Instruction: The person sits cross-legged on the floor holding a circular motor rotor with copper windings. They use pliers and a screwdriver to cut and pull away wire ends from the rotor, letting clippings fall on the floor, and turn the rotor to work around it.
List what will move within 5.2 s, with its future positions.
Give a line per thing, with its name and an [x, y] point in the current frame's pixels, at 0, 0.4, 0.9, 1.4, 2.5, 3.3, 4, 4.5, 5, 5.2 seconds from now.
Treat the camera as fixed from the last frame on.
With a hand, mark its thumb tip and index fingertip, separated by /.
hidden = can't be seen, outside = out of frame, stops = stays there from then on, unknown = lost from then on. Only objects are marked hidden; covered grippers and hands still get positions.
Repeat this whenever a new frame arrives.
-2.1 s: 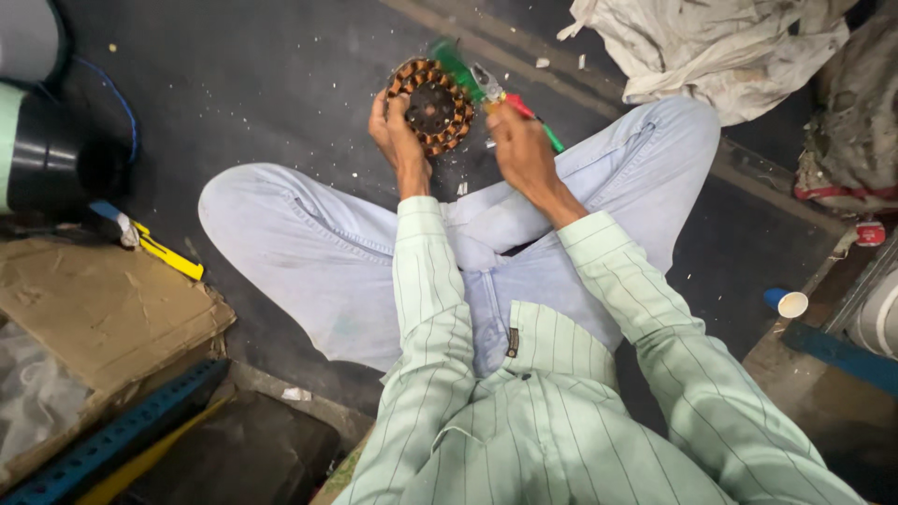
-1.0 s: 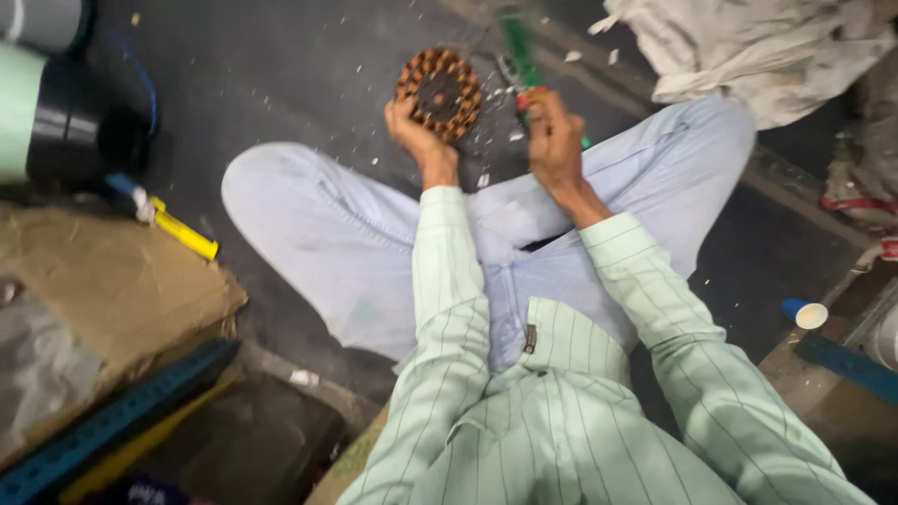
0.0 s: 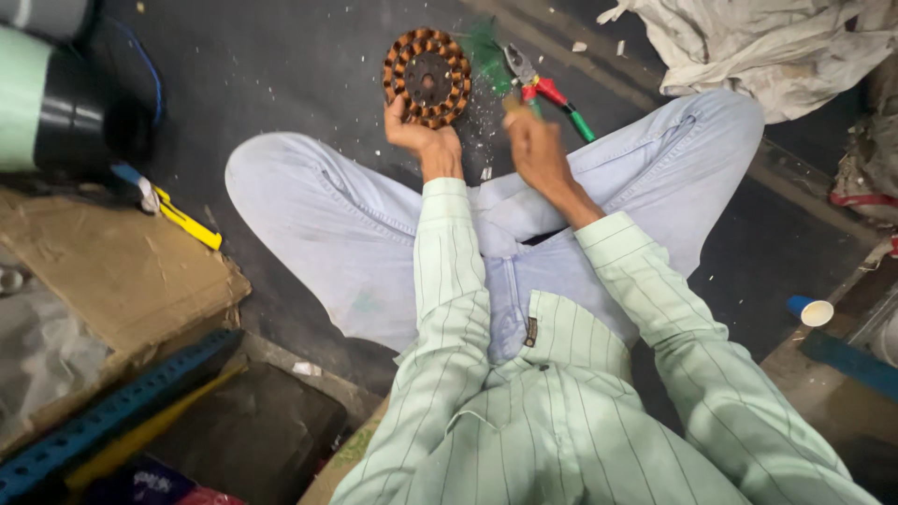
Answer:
round motor rotor with copper windings: [427, 79] [418, 74] [414, 70] [409, 71] [449, 58] [417, 72] [423, 72] [422, 63] [420, 58] [421, 56]
green-handled screwdriver: [508, 93] [504, 96] [495, 111] [501, 106] [537, 55] [509, 98] [525, 91] [516, 109] [527, 97] [527, 102]
left hand: [393, 100]/[395, 73] [388, 98]/[396, 70] [387, 96]/[391, 67] [385, 98]/[386, 71] [421, 77]/[430, 53] [399, 68]/[400, 66] [403, 66]/[403, 61] [407, 65]/[404, 60] [411, 70]/[402, 64] [415, 68]/[406, 63]
right hand: [521, 111]/[518, 119] [512, 117]/[512, 127] [505, 123]/[505, 121] [503, 127]/[511, 142] [519, 81]/[509, 75] [526, 100]/[525, 94] [536, 101]/[534, 93] [529, 112]/[526, 104] stops

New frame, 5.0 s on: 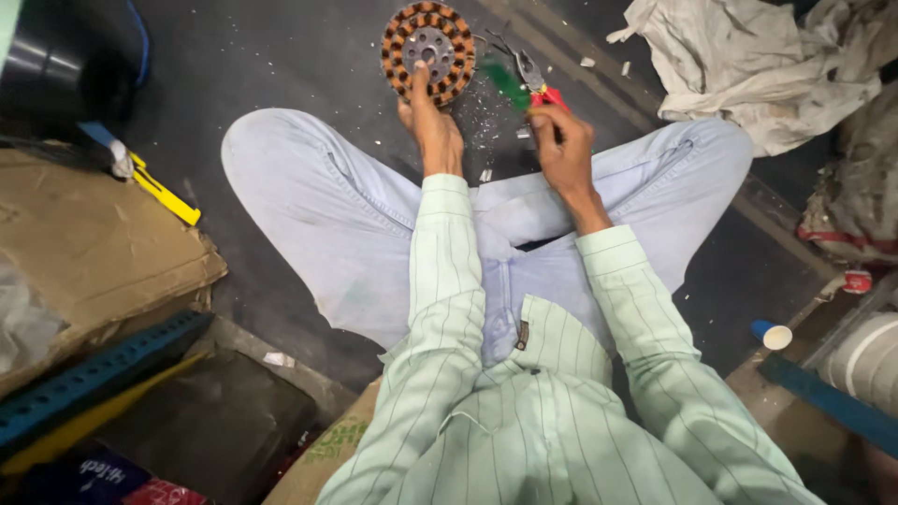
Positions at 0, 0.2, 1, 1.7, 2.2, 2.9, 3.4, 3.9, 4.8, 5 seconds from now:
green-handled screwdriver: [530, 107] [531, 112] [514, 119] [528, 117] [540, 119] [512, 125] [533, 117] [525, 123] [520, 124] [501, 126]
left hand: [418, 66]/[408, 58] [422, 64]/[412, 58] [416, 77]/[414, 61] [413, 67]/[415, 52] [429, 72]/[420, 46] [413, 68]/[414, 54] [374, 81]/[391, 50] [370, 85]/[388, 50] [390, 73]/[409, 42] [399, 67]/[421, 39]
right hand: [536, 116]/[532, 114] [532, 117]/[528, 114] [526, 127]/[524, 131] [534, 116]/[530, 132] [539, 116]/[533, 134] [529, 122]/[524, 137] [537, 118]/[528, 139] [527, 124]/[525, 140] [522, 123]/[521, 142] [511, 129]/[517, 145]

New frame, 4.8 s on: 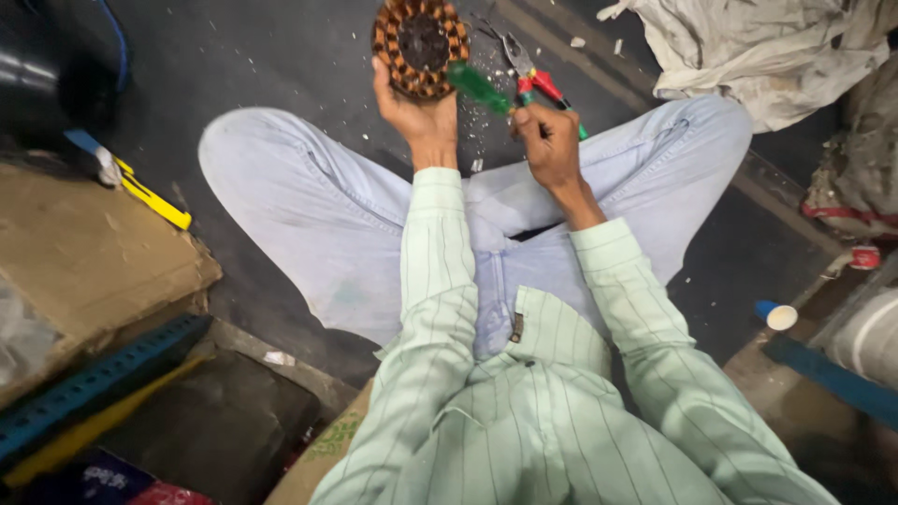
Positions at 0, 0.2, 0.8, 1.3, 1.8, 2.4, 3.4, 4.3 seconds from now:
round motor rotor with copper windings: [420, 46] [430, 45] [425, 56] [433, 53] [458, 49] [461, 85] [492, 91] [470, 112]
green-handled screwdriver: [511, 111] [491, 114] [499, 96] [507, 92] [543, 91] [496, 89] [537, 64] [510, 75]
left hand: [374, 65]/[393, 31] [383, 58]/[405, 27] [373, 60]/[402, 24] [380, 59]/[412, 23] [448, 69]/[433, 36] [432, 62]/[439, 56] [482, 71]/[474, 59] [468, 97]/[454, 79]
right hand: [513, 110]/[513, 130] [501, 116]/[509, 133] [510, 103]/[507, 122] [514, 104]/[511, 106] [536, 97]/[535, 92] [469, 125]/[483, 75] [518, 68]/[520, 79] [497, 83]/[501, 69]

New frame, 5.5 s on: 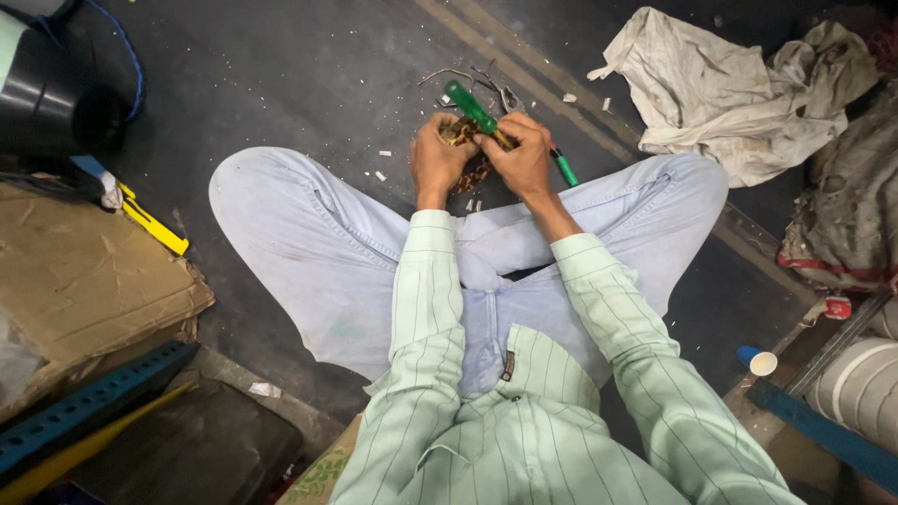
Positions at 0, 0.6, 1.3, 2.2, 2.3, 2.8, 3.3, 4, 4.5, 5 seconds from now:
round motor rotor with copper windings: [467, 151] [468, 153] [451, 116] [454, 131] [455, 131] [456, 131] [463, 133] stops
green-handled screwdriver: [495, 132] [496, 119] [571, 86] [527, 80] [507, 94] [496, 95] [524, 73] [544, 73] [521, 101] [532, 87]
left hand: [479, 145]/[458, 130] [476, 144]/[464, 118] [452, 129]/[451, 109] [471, 156]/[467, 111] [472, 155]/[466, 109] [472, 151]/[472, 112] [474, 158]/[481, 110] [486, 163]/[442, 103] [497, 164]/[456, 98] [506, 167]/[457, 101]
right hand: [482, 137]/[488, 126] [485, 131]/[490, 123] [546, 99]/[549, 81] [507, 91]/[507, 85] [497, 99]/[496, 92] [486, 108]/[486, 101] [508, 93]/[508, 86] [519, 86]/[520, 86] [505, 99]/[502, 94] [511, 93]/[508, 90]

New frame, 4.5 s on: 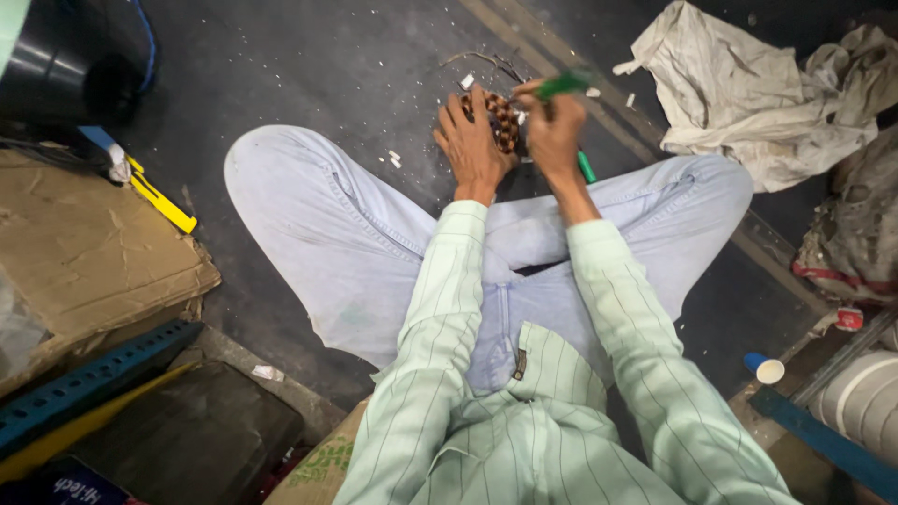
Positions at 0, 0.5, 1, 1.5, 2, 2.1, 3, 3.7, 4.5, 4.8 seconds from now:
round motor rotor with copper windings: [484, 125] [485, 126] [493, 126] [493, 125] [487, 126] [493, 129] [468, 104] [477, 106] [505, 127] [483, 112]
green-handled screwdriver: [543, 93] [555, 79] [530, 88] [554, 84] [524, 94] [524, 90] [599, 78] [560, 107] [552, 99] [560, 101]
left hand: [511, 157]/[475, 86] [521, 160]/[475, 89] [524, 152]/[486, 84] [520, 162]/[491, 90] [515, 160]/[489, 92] [517, 160]/[491, 95] [434, 93]/[479, 77] [445, 92]/[486, 80] [493, 113]/[513, 109] [462, 100]/[490, 95]
right hand: [527, 89]/[524, 85] [533, 84]/[530, 80] [521, 93]/[517, 86] [537, 87]/[536, 83] [518, 91]/[518, 87] [511, 96]/[510, 89] [570, 76]/[571, 71] [540, 94]/[542, 96] [535, 107]/[542, 105] [548, 101]/[549, 91]

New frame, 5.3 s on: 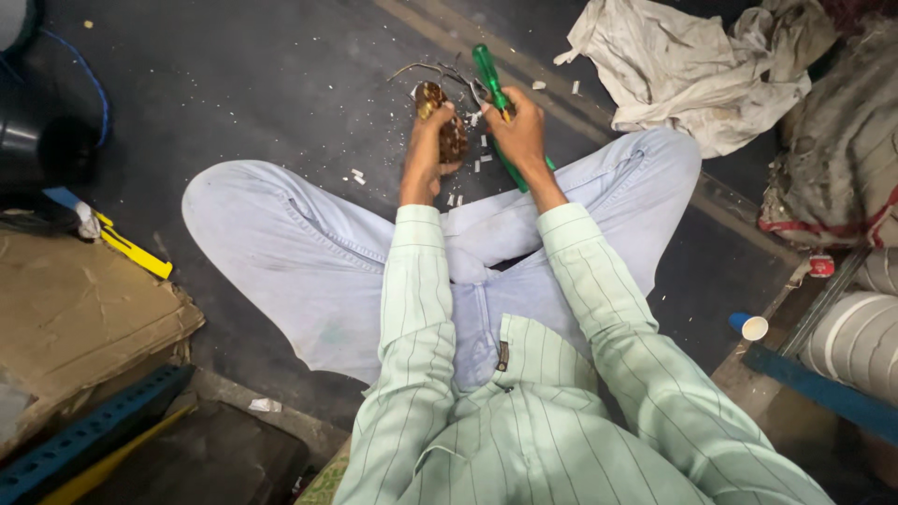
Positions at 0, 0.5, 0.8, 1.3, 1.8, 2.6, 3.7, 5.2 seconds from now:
round motor rotor with copper windings: [441, 123] [435, 114] [450, 127] [436, 127] [430, 129] [442, 93] [452, 111] [415, 132]
green-handled screwdriver: [501, 105] [499, 110] [500, 111] [501, 102] [572, 58] [537, 87] [514, 102] [481, 109]
left hand: [446, 108]/[443, 109] [447, 118]/[419, 103] [456, 128]/[431, 112] [446, 122]/[409, 110] [437, 124]/[402, 108] [429, 109]/[415, 89] [440, 104]/[428, 80] [409, 119]/[389, 108]
right hand: [485, 105]/[493, 99] [481, 111]/[491, 96] [481, 110]/[493, 93] [487, 94]/[482, 88] [557, 63]/[568, 30] [522, 84]/[521, 73] [488, 106]/[494, 86] [456, 112]/[451, 102]

